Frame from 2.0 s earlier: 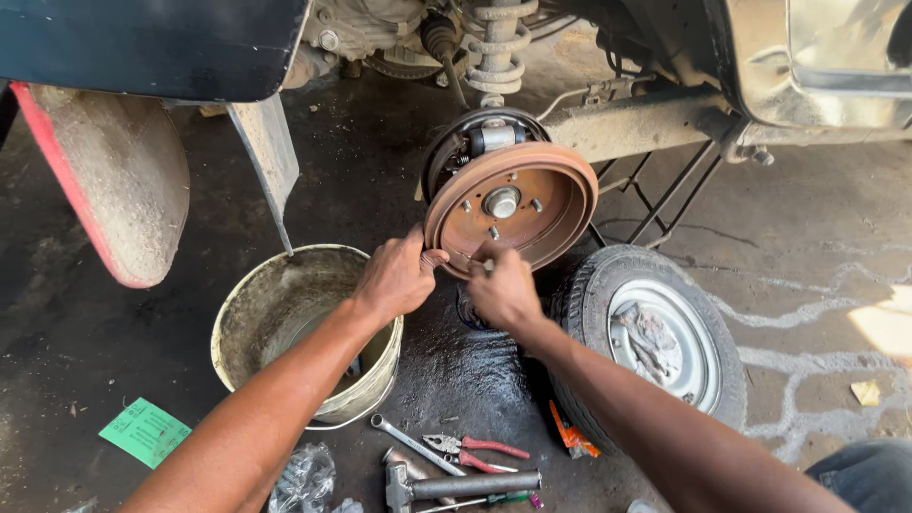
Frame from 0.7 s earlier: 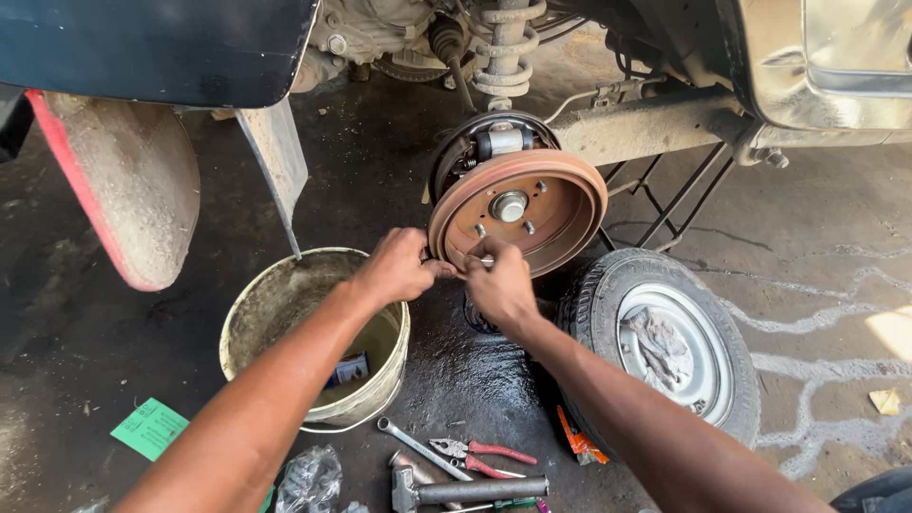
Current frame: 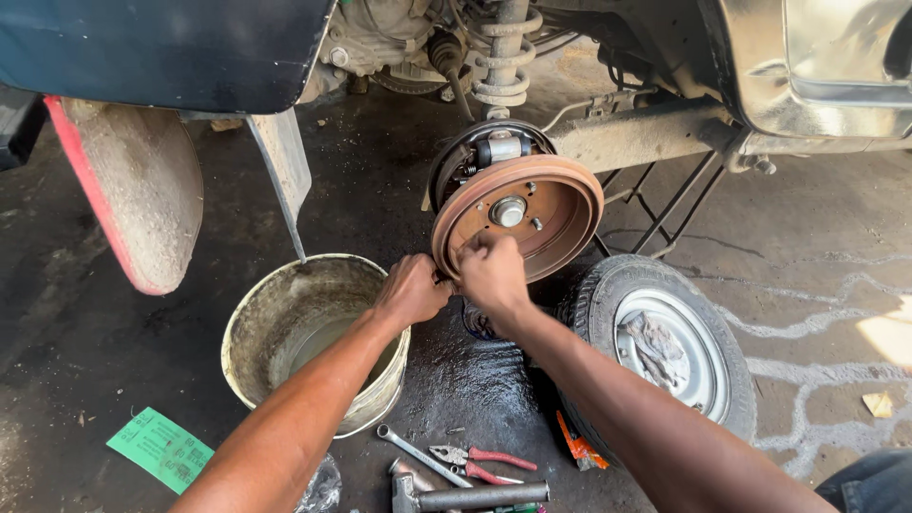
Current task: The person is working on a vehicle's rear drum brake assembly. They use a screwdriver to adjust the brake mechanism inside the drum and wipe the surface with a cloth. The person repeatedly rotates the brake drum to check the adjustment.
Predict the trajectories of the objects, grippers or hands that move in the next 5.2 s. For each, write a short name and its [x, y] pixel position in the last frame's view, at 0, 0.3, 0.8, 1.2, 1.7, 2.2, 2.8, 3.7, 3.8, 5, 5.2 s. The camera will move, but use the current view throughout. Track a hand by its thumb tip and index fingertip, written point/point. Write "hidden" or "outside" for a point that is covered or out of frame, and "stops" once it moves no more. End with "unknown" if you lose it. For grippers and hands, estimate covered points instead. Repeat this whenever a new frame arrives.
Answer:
small green-handled screwdriver: [476, 254] [481, 259] [515, 284] [508, 275] [505, 277] [482, 279] [485, 279] [473, 275] [513, 274] [492, 271] [496, 273]
left hand: [456, 285]/[441, 282] [455, 286]/[444, 282] [461, 285]/[418, 278] [458, 245]/[433, 246] [457, 249]/[426, 253] [458, 247]/[427, 250] [463, 247]/[426, 257] [457, 262]/[427, 258] [457, 263]/[424, 258] [480, 286]/[468, 289] [475, 309]/[460, 297]
right hand: [473, 257]/[473, 258] [481, 264]/[483, 264] [506, 282]/[505, 278] [503, 275]/[499, 269] [502, 275]/[498, 275] [493, 285]/[485, 276] [492, 281]/[486, 271] [489, 280]/[484, 269] [503, 278]/[499, 269] [485, 276]/[489, 270] [484, 280]/[482, 273]

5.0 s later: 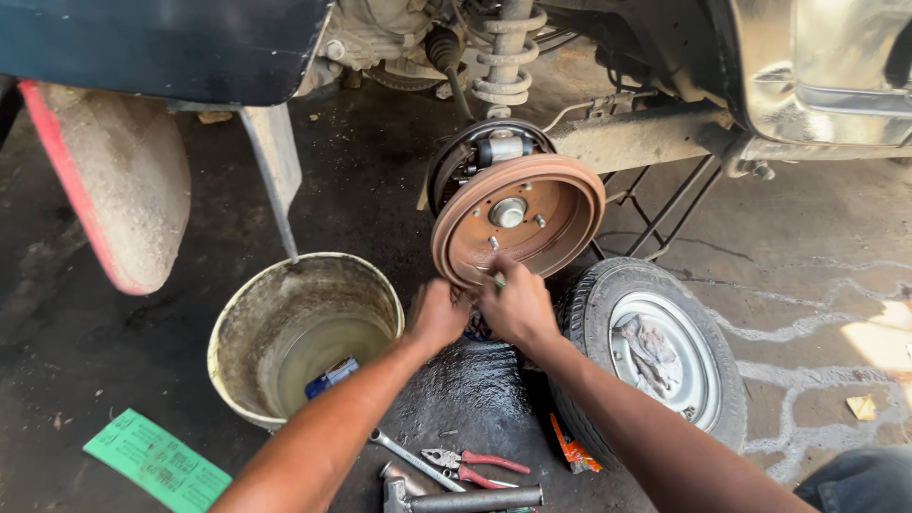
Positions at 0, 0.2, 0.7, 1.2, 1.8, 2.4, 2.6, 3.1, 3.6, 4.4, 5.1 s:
small green-handled screwdriver: [494, 278] [498, 280] [507, 284] [507, 286] [508, 288] [507, 281] [507, 278] [509, 279] [512, 280] [481, 264] [507, 275]
left hand: [481, 292]/[468, 295] [476, 315]/[460, 302] [452, 258]/[434, 241] [453, 260]/[438, 242] [451, 262]/[430, 244] [452, 260]/[431, 243] [462, 276]/[430, 277] [448, 272]/[435, 253] [457, 280]/[432, 261] [463, 286]/[448, 276] [473, 294]/[457, 289]
right hand: [488, 283]/[491, 276] [486, 287]/[484, 280] [506, 287]/[501, 280] [493, 286]/[487, 273] [503, 293]/[501, 283] [476, 270]/[475, 273] [511, 286]/[509, 276] [494, 289]/[486, 279] [506, 289]/[501, 276] [475, 271]/[476, 270] [472, 270]/[472, 272]

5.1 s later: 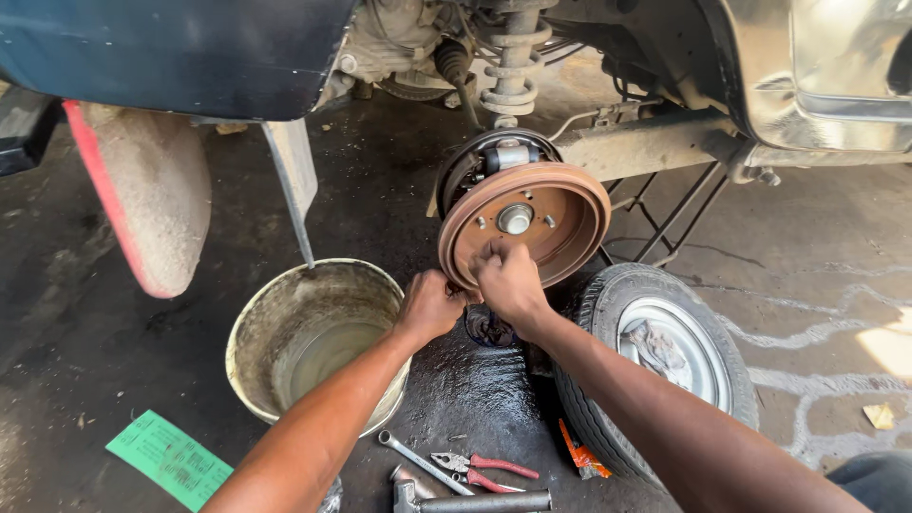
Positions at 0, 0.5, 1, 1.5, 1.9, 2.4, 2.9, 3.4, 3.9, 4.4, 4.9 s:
small green-handled screwdriver: [516, 277] [531, 284] [516, 278] [501, 272] [501, 270] [504, 287] [496, 289] [495, 279] [501, 274] [506, 269] [511, 269]
left hand: [482, 296]/[465, 290] [457, 293]/[439, 272] [459, 268]/[450, 260] [478, 295]/[471, 296] [469, 274]/[450, 250] [459, 262]/[443, 252] [465, 271]/[446, 256] [471, 279]/[448, 268] [471, 284]/[440, 273] [484, 281]/[458, 286] [466, 288]/[446, 271]
right hand: [481, 271]/[481, 274] [533, 290]/[535, 277] [504, 281]/[507, 275] [495, 279]/[496, 277] [501, 279]/[497, 274] [494, 286]/[495, 287] [497, 289]/[497, 284] [502, 289]/[497, 280] [498, 290]/[501, 277] [497, 278]/[495, 273] [506, 278]/[509, 269]

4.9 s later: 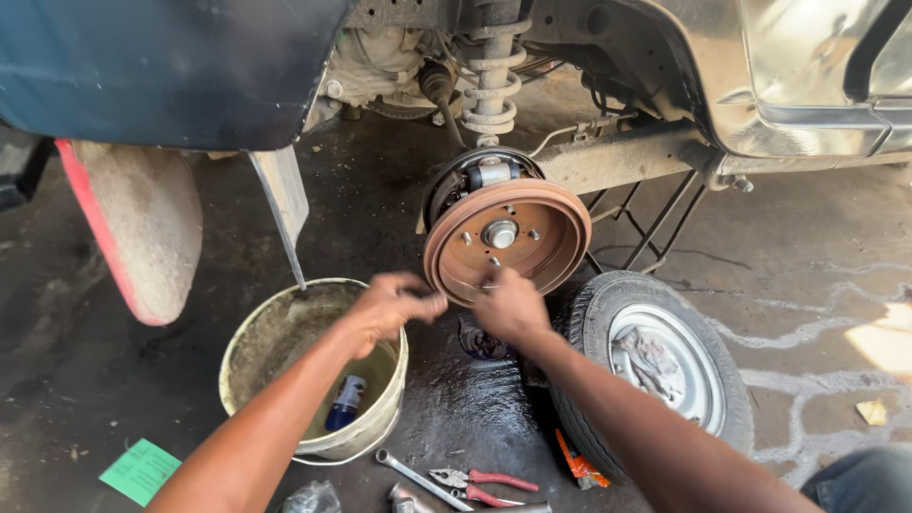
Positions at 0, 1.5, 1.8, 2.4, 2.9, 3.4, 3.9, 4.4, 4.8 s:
small green-handled screwdriver: [486, 286] [500, 294] [597, 338] [699, 436] stops
gray-white cloth rag: [648, 361] [648, 361] [640, 358] [630, 355] [604, 302] [514, 275] [448, 279] [452, 274] [526, 272]
left hand: [448, 305]/[428, 288] [449, 299]/[426, 311] [491, 375]/[473, 371] [546, 387]/[538, 382] [470, 328]/[451, 318] [453, 307]/[433, 295] [427, 293]/[416, 294] [411, 250]/[395, 262] [411, 278]/[394, 283]
right hand: [486, 294]/[489, 285] [477, 299]/[477, 299] [589, 343]/[581, 335] [633, 380]/[628, 342] [609, 298]/[605, 277] [503, 311]/[506, 287] [469, 280]/[458, 278] [453, 299]/[452, 272] [496, 318]/[501, 272]

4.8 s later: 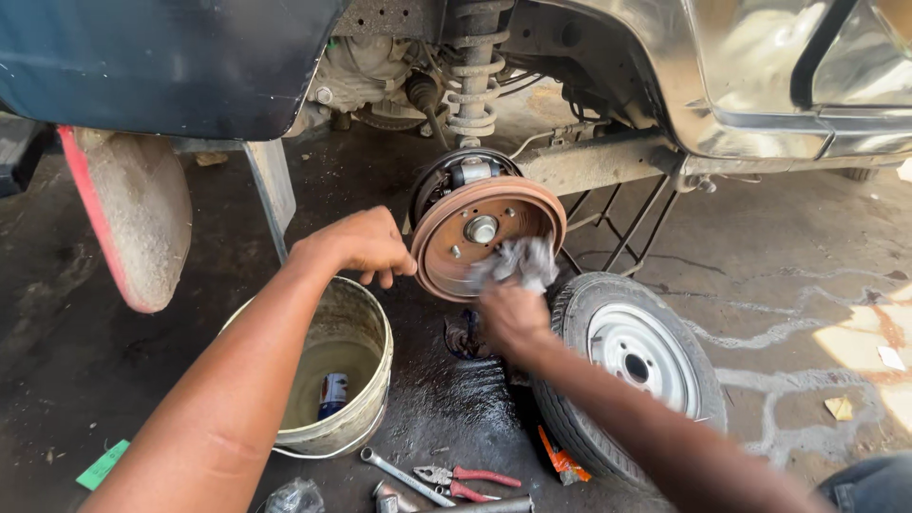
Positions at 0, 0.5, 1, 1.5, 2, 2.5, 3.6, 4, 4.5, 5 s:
gray-white cloth rag: [519, 264] [531, 257] [478, 244] [499, 234] [498, 262] [513, 260] [639, 355] [620, 340] stops
small reddish sandpaper piece: hidden hidden hidden hidden hidden hidden hidden [515, 295] [520, 276] [511, 284]
left hand: [410, 268]/[393, 275] [399, 273]/[383, 279] [392, 263]/[394, 269] [382, 256]/[380, 261] [392, 254]/[382, 260] [378, 256]/[374, 262] [506, 301]/[477, 310] [520, 287]/[523, 275] [506, 272]/[490, 274] [468, 193]/[449, 196]
right hand: [491, 311]/[496, 267] [540, 293]/[544, 282] [491, 235]/[506, 206] [455, 277]/[465, 249] [510, 292]/[524, 288] [490, 334]/[508, 293] [660, 311]/[657, 309] [579, 300]/[574, 278] [542, 284]/[532, 276] [520, 312]/[510, 274]

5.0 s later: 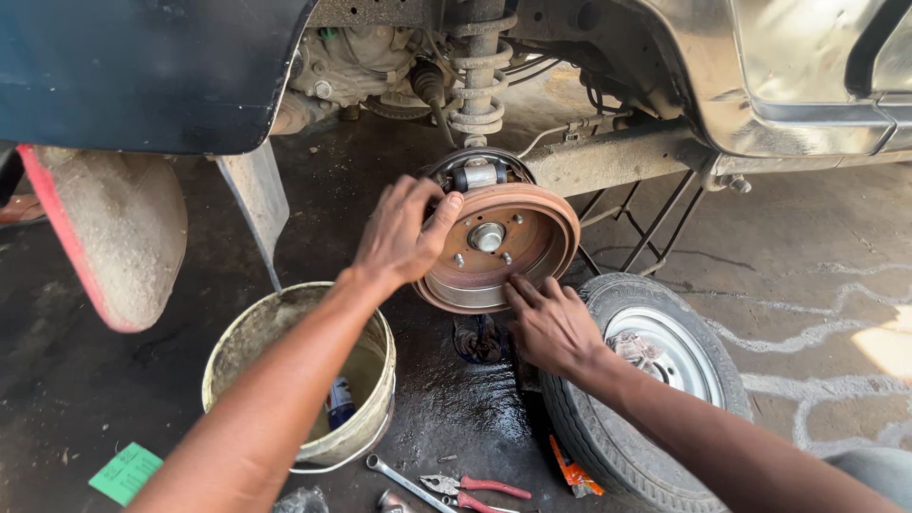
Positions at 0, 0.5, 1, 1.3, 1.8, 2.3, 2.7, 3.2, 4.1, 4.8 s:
small reddish sandpaper piece: [510, 292] [504, 287] [498, 282] [500, 281] [486, 288] [477, 293] [469, 298] [468, 286] hidden hidden
left hand: [458, 200]/[440, 199] [445, 194]/[436, 206] [475, 222]/[443, 213] [474, 217]/[436, 200] [476, 211]/[441, 189] [493, 212]/[461, 190] [497, 216]/[455, 192] [490, 215]/[458, 201] stops
right hand: [519, 322]/[510, 280] [446, 347]/[446, 272] [514, 343]/[514, 313] [511, 345]/[502, 304] [503, 326]/[483, 289] [463, 315]/[471, 297] [468, 315]/[473, 298] [458, 349]/[470, 280] [488, 344]/[477, 296] [505, 311]/[502, 292]

